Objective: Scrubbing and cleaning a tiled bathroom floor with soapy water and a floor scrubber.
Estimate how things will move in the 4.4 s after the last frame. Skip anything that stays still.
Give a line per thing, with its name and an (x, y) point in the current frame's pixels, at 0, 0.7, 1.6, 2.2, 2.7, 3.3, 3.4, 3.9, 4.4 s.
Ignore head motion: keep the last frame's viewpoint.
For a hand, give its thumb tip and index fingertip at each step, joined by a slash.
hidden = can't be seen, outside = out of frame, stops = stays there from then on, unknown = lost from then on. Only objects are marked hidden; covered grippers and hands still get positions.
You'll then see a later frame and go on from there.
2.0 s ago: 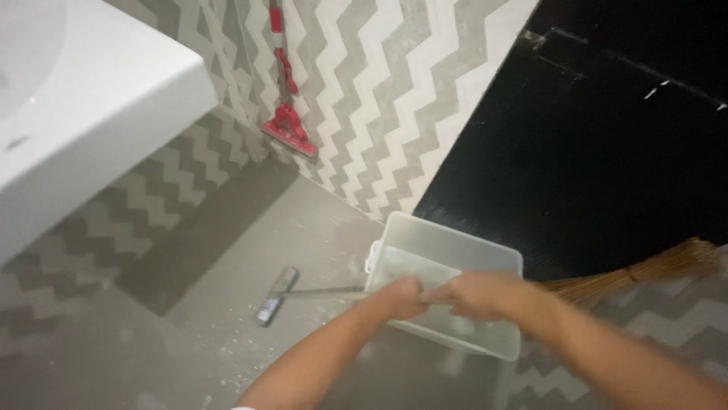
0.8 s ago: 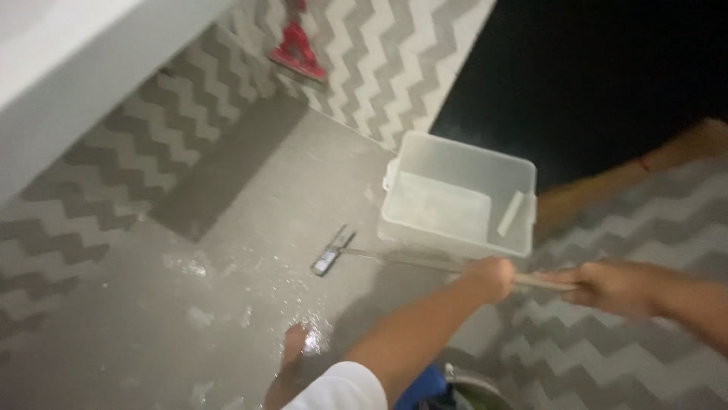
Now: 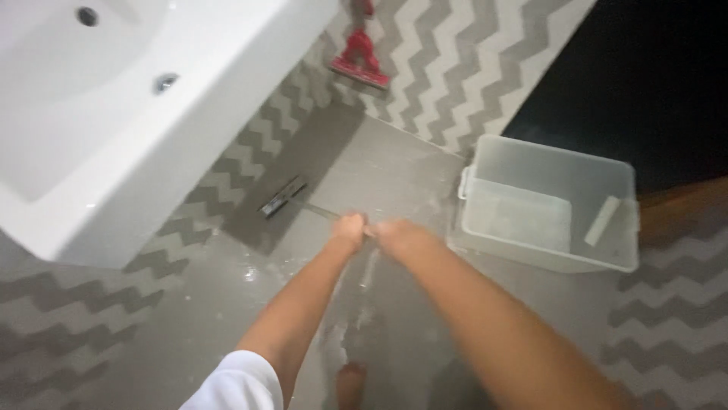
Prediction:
long-handled floor scrub brush: (321, 212) (454, 319) (332, 255) (371, 291) outside (373, 246) (339, 228) (306, 246) (538, 396)
left hand: (359, 235)/(359, 231) (549, 353)/(539, 335) (372, 272)/(368, 269) (424, 328)/(425, 294) outside (423, 266)/(419, 260) (381, 240)/(380, 238) (353, 261)/(352, 250) outside
right hand: (376, 239)/(372, 236) (609, 382)/(578, 350) (400, 306)/(383, 286) (467, 345)/(450, 325) outside (456, 282)/(442, 270) (406, 263)/(397, 253) (381, 272)/(374, 269) outside

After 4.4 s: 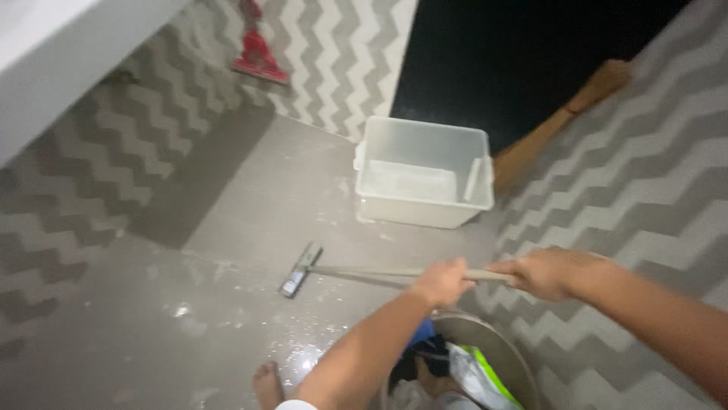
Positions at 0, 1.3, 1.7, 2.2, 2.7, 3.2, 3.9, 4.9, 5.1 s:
long-handled floor scrub brush: (387, 272) (169, 209) (281, 269) (396, 322) (204, 252) (157, 247) (439, 364) (136, 238) (162, 252)
left hand: (475, 284)/(461, 278) (225, 228)/(223, 223) (347, 287)/(345, 279) (489, 339)/(473, 329) (273, 263)/(273, 262) (225, 270)/(225, 265) (537, 387)/(524, 367) (200, 257)/(199, 258) (227, 269)/(225, 272)
right hand: (509, 285)/(493, 272) (233, 217)/(211, 214) (378, 290)/(359, 278) (541, 361)/(504, 336) (283, 266)/(265, 264) (228, 270)/(207, 261) outside/(597, 387) (208, 269)/(175, 252) (232, 272)/(212, 266)

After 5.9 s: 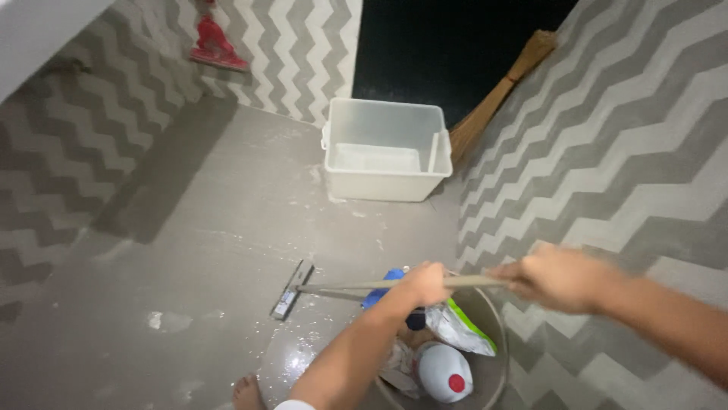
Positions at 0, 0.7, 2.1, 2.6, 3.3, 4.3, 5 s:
long-handled floor scrub brush: (378, 285) (140, 219) (326, 246) (157, 170) (207, 208) (288, 173) (173, 165)
left hand: (450, 291)/(450, 284) (207, 235)/(205, 235) (392, 264)/(387, 263) (211, 187)/(212, 185) (274, 227)/(274, 224) (333, 188)/(334, 186) (225, 186)/(229, 189)
right hand: (512, 290)/(489, 276) (213, 231)/(214, 232) (439, 262)/(412, 246) (226, 159)/(212, 161) (292, 197)/(282, 198) (356, 171)/(349, 166) (240, 169)/(239, 171)

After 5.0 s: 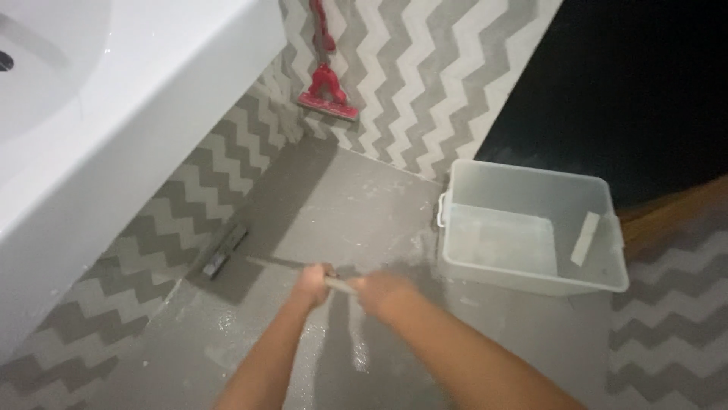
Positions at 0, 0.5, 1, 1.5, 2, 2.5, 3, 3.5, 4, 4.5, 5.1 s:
long-handled floor scrub brush: (280, 266) (524, 377) (511, 335) (270, 283) (414, 347) outside (330, 284) (316, 264) (601, 351) (455, 247) (364, 190)
left hand: (330, 279)/(333, 280) (617, 406)/(615, 400) (590, 350)/(578, 337) (311, 298)/(312, 289) (500, 394)/(484, 376) outside (371, 306)/(369, 300) (366, 290)/(361, 267) (727, 409)/(704, 404) (510, 276)/(505, 271) (401, 226)/(397, 226)
right hand: (365, 298)/(360, 294) outside outside/(709, 374) (355, 316)/(342, 303) outside outside (426, 339)/(408, 330) (393, 293)/(401, 295) outside (613, 296)/(576, 276) (456, 213)/(455, 216)

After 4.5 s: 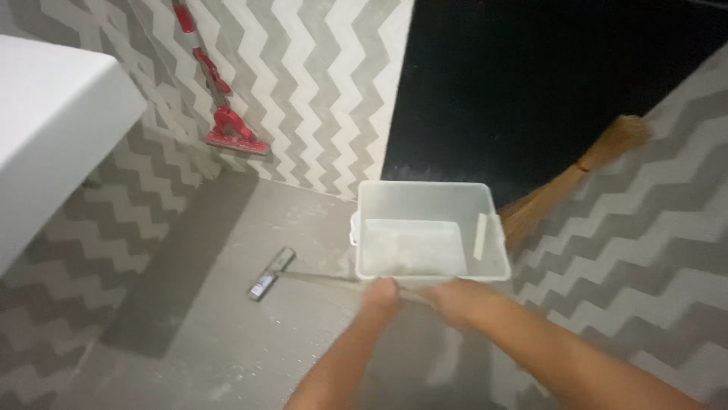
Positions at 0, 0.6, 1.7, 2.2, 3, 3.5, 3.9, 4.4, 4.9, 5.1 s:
long-handled floor scrub brush: (337, 284) (256, 240) (272, 171) (302, 164) (324, 151) (251, 137) (268, 123) (163, 219) (244, 124) (239, 131)
left hand: (396, 300)/(393, 296) (305, 265)/(302, 266) (318, 189)/(305, 180) (352, 171)/(345, 166) (372, 164)/(366, 155) (284, 159)/(285, 152) (313, 117)/(306, 118) (214, 206)/(199, 209) (285, 103)/(282, 107) (281, 100)/(271, 105)
right hand: (445, 313)/(425, 299) (327, 255)/(330, 257) (333, 163)/(331, 168) (374, 151)/(366, 158) (396, 137)/(383, 142) (308, 138)/(309, 143) (330, 82)/(327, 85) (223, 164)/(222, 170) (303, 67)/(296, 75) (296, 67)/(284, 72)

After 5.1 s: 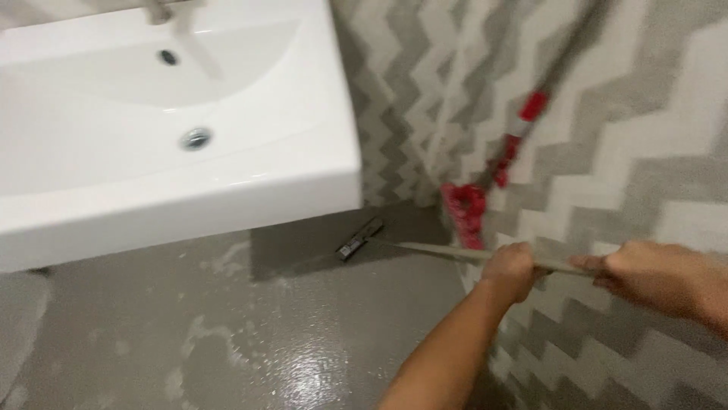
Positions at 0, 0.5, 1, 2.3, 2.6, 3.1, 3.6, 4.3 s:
long-handled floor scrub brush: (455, 253) (200, 275) (293, 283) (152, 321) (291, 291) (224, 339) outside (271, 366)
left hand: (540, 271)/(524, 260) (267, 284)/(256, 268) (375, 288)/(371, 285) (240, 296)/(233, 295) (375, 262)/(368, 258) (308, 309)/(305, 296) (40, 399)/(26, 392) (345, 339)/(345, 336)
right hand: (607, 286)/(583, 265) (282, 288)/(254, 281) (401, 283)/(400, 281) (212, 242)/(214, 275) (392, 159)/(403, 199) (294, 233)/(286, 270) outside (377, 265)/(386, 299)

